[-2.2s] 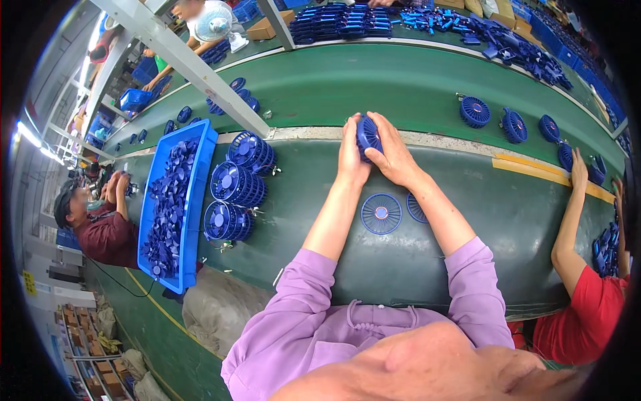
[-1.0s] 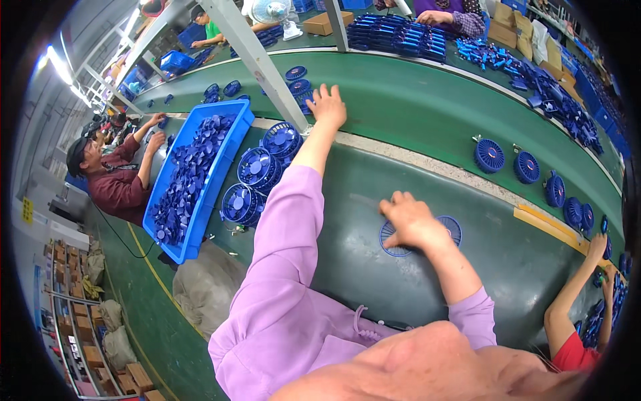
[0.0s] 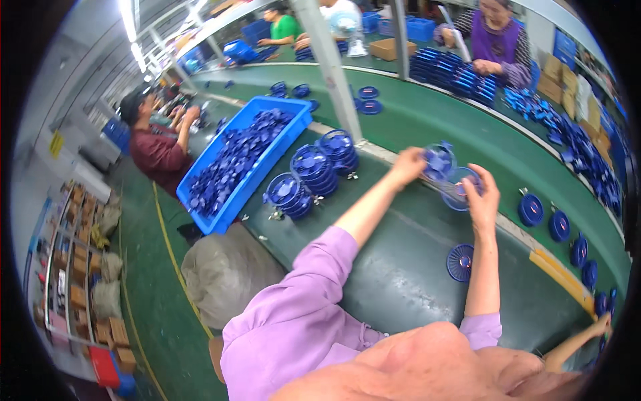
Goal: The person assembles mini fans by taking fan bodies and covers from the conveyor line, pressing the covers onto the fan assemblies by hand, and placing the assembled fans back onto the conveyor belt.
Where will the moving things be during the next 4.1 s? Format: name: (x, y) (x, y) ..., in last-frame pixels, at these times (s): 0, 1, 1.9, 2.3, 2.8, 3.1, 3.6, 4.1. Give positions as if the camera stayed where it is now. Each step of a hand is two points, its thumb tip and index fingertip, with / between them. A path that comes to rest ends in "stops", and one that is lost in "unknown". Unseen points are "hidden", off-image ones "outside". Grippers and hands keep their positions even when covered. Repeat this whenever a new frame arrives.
blue fan body: (438, 160) (460, 179) (529, 212) stops
round blue fan cover: (462, 263) (462, 263) (462, 263) (463, 259) (434, 210) (433, 215) (425, 205) hidden
blue fan body: (309, 161) (309, 161) (309, 161) (319, 155) (414, 193) (431, 213) (426, 205) (513, 200)
left hand: (428, 165)/(430, 156) (456, 179)/(452, 165) (384, 160)/(379, 143) (311, 152)/(304, 150) (408, 170)/(413, 167) (417, 186)/(440, 194) (409, 204)/(412, 193) (435, 223)/(437, 208)
right hand: (467, 183)/(472, 168) (468, 186)/(461, 169) (483, 240)/(494, 214) (460, 274)/(470, 240) (424, 226)/(446, 183) (418, 233)/(436, 194) (418, 214)/(423, 189) (497, 200)/(519, 189)

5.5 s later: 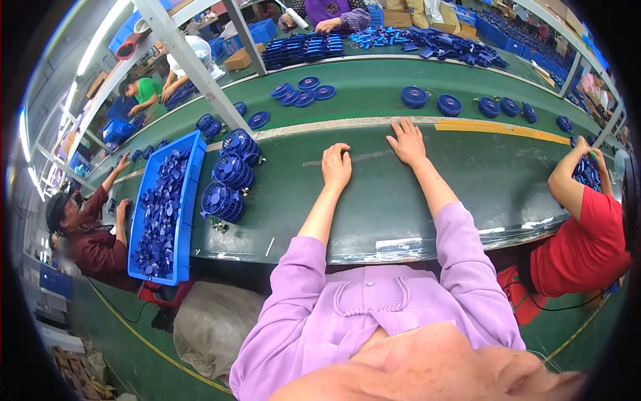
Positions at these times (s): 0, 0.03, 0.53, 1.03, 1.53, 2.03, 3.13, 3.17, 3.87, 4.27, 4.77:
stack of blue fan covers: (296, 95) (296, 95) (296, 95) (296, 95) (296, 95) (310, 86) (321, 90) (320, 89) (351, 92) (336, 136) (347, 148)
round blue fan cover: (324, 92) (324, 92) (324, 92) (324, 92) (324, 92) (324, 92) (324, 92) (324, 92) (324, 92) (324, 92) (390, 91)
left hand: (345, 153)/(345, 148) (346, 153)/(345, 148) (350, 153)/(351, 148) (354, 155)/(354, 150) (358, 157)/(357, 152) (359, 166)/(359, 159) (358, 165)/(359, 158) (358, 165)/(358, 158) (360, 165)/(359, 155) (343, 152)/(332, 140) (353, 157)/(348, 145)
right hand: (388, 137)/(394, 122) (388, 138)/(394, 123) (392, 150)/(398, 134) (394, 150)/(399, 134) (352, 113)/(350, 93) (307, 99)/(311, 83) (335, 108)/(329, 88) (336, 109)/(329, 89) (366, 112)/(360, 88) (365, 162)/(346, 133) (387, 98)/(394, 84)

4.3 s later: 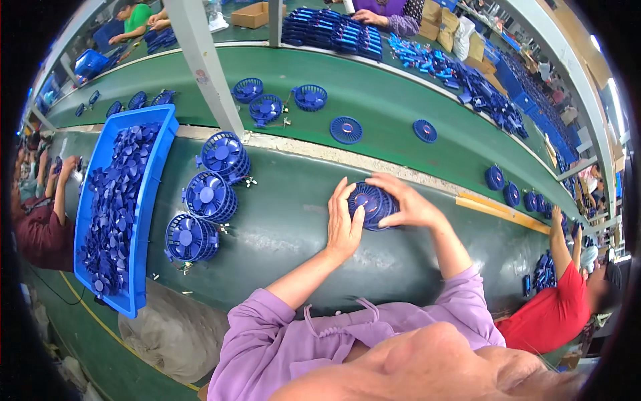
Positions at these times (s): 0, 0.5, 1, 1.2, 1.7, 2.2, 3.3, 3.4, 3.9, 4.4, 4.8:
stack of blue fan covers: (372, 205) (378, 221) (376, 221) (373, 221) (370, 229) stops
round blue fan cover: (425, 130) (420, 129) (354, 118) (344, 94) (339, 123) (350, 177) (334, 170) (339, 169) (353, 194) hidden hidden
round blue fan cover: (346, 129) (346, 129) (346, 123) hidden hidden hidden (324, 261) stops
blue fan body: (311, 97) (311, 97) (311, 97) (311, 97) (327, 128) (357, 178) (345, 175) (351, 176) (375, 201) (408, 200) (453, 161)
left hand: (362, 208)/(350, 185) (369, 215)/(367, 196) (370, 212)/(366, 195) (370, 213)/(365, 195) (365, 210)/(351, 184) (326, 185)/(323, 175) (317, 192)/(314, 182) (313, 177)/(310, 169) (310, 168)/(329, 163) (339, 184)/(327, 162) (392, 153)/(388, 137)
right hand: (381, 225)/(370, 182) (411, 133)/(423, 119) (348, 127)/(353, 108) (336, 101)/(346, 80) (337, 140)/(341, 108) (333, 185)/(340, 153) (321, 187)/(320, 154) (327, 184)/(326, 149) (332, 216)/(333, 168) (357, 187)/(337, 157) (427, 149)/(432, 138)

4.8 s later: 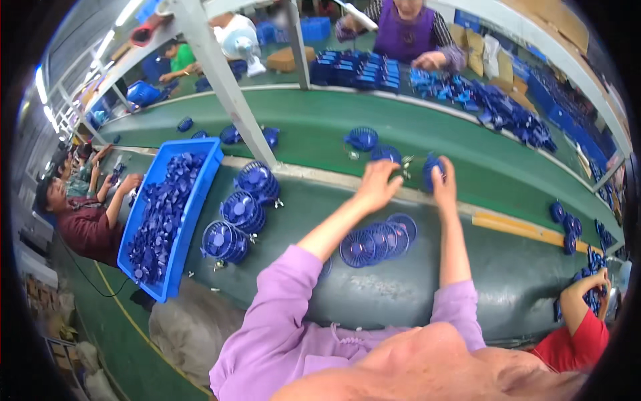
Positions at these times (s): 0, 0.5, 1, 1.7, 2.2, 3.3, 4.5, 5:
blue fan body: (434, 173) (467, 185) stops
blue fan body: (386, 156) (387, 168) (351, 167) (336, 183) (368, 200) (388, 187) (499, 173) (499, 173)
blue fan body: (362, 138) (362, 138) (362, 138) (362, 138) (362, 138) (362, 138) (396, 170) (397, 174)
round blue fan cover: hidden hidden hidden (359, 220) (364, 202) (380, 187) hidden hidden
left hand: (392, 177)/(389, 163) (386, 165)/(396, 160) (340, 170)/(339, 154) (321, 176)/(332, 168) (338, 185)/(363, 183) (381, 191)/(376, 172) (384, 170)/(378, 160) (384, 160)/(381, 155)
right hand: (428, 170)/(435, 158) (380, 260)/(378, 223) (368, 269)/(358, 229) (370, 229)/(362, 213) (355, 217)/(358, 198) (391, 188)/(383, 174) (363, 268)/(359, 227) (353, 274)/(346, 240)

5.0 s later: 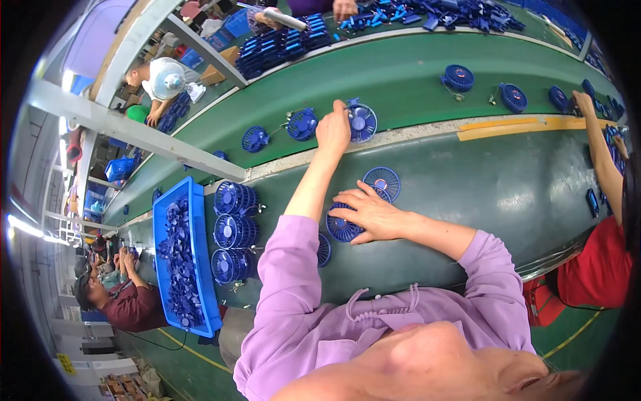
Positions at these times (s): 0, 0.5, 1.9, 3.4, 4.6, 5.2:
blue fan body: (360, 122) (327, 161) (381, 107) (468, 85) stops
blue fan body: (301, 124) (301, 124) (301, 124) (333, 164) (435, 89) (435, 89)
blue fan body: (255, 139) (255, 139) (255, 139) (255, 139) (330, 114) (326, 141)
round blue fan cover: (344, 223) (333, 159) hidden hidden hidden hidden
round blue fan cover: hidden (373, 210) (373, 210) (334, 165) hidden hidden
round blue fan cover: (382, 183) (382, 183) (382, 183) (382, 183) (379, 191) (363, 146)
left hand: (345, 112)/(340, 109) (306, 150)/(326, 142) (344, 126)/(333, 117) (315, 148)/(332, 140) (332, 110)/(318, 102) (332, 148)/(326, 132)
right hand: (356, 241)/(333, 212) (335, 186)/(331, 142) (378, 110)/(386, 89) (335, 189)/(318, 151) (379, 219)/(362, 186) (351, 168)/(349, 130)

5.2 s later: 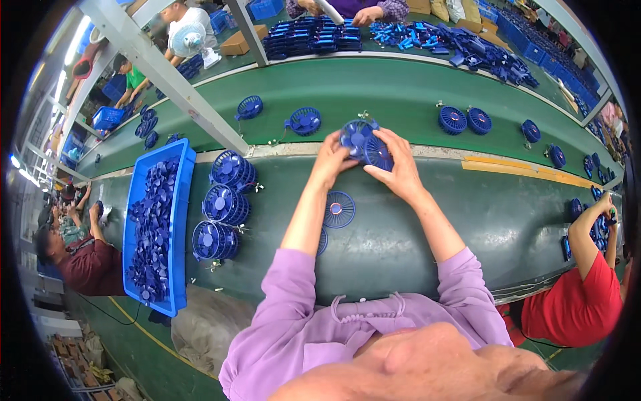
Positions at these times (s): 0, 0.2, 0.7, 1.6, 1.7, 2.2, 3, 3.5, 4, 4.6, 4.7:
blue fan body: (359, 138) (349, 164) (354, 175) (383, 160) (376, 160) (486, 131) stops
blue fan body: (304, 121) (304, 121) (304, 121) (304, 121) (304, 121) (347, 123) (360, 145) (364, 162) (353, 169) (433, 120) (433, 120)
blue fan body: (249, 107) (249, 107) (249, 107) (249, 107) (249, 107) (249, 107) (249, 107) (249, 107) (249, 107) (326, 101) (332, 99)
round blue fan cover: (378, 154) (354, 160) (327, 172) hidden hidden hidden hidden hidden hidden hidden hidden
round blue fan cover: (338, 210) (338, 210) (338, 210) (338, 210) (338, 210) (338, 210) (375, 155) (366, 162) (352, 169) hidden hidden
left hand: (348, 149)/(343, 133) (331, 154)/(349, 154) (315, 167)/(330, 155) (337, 167)/(335, 156) (339, 166)/(334, 155) (350, 138)/(344, 132) (346, 129)/(343, 125) (342, 144)/(366, 142) (339, 158)/(349, 155) (344, 106)/(332, 106) (343, 105)/(331, 107)
right hand: (367, 171)/(375, 136) (345, 176)/(351, 142) (324, 198)/(325, 162) (345, 170)/(341, 151) (347, 166)/(341, 150) (392, 155)/(398, 134) (363, 175)/(369, 138) (361, 179)/(361, 141) (354, 179)/(356, 151) (343, 216)/(332, 187) (331, 242)/(316, 208)

